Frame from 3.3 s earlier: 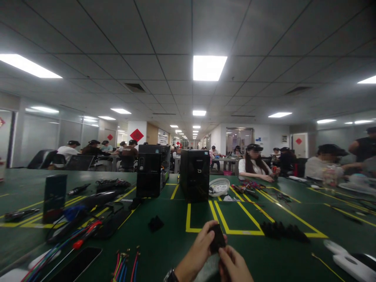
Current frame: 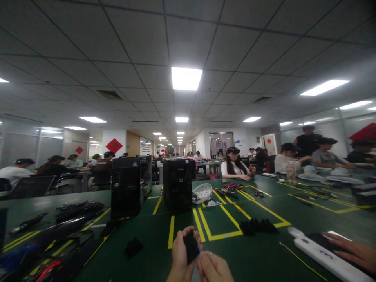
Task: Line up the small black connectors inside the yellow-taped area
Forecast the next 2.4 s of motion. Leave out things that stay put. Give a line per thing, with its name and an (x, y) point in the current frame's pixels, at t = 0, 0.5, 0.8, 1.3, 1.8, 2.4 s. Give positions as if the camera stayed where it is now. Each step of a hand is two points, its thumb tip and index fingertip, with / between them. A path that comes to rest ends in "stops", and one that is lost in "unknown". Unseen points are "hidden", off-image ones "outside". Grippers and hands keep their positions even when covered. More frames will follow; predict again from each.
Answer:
small black connector: (133, 248) (133, 248) (133, 248) (136, 248) (143, 241) hidden
small black connector: (191, 246) (165, 254) (159, 246) (159, 249) (151, 244) hidden
left hand: (186, 227)/(192, 227) (166, 233)/(169, 239) (162, 224)/(162, 233) (144, 238)/(143, 236) (145, 248)/(149, 236) (161, 232)/(164, 223)

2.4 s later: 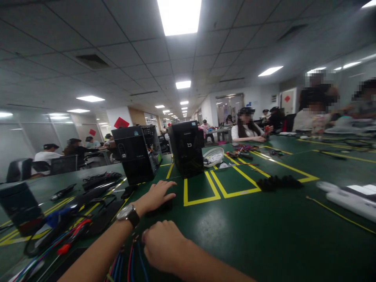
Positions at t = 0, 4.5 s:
small black connector: (265, 184) (203, 210)
left hand: (175, 195)/(177, 186) (205, 219)/(195, 196)

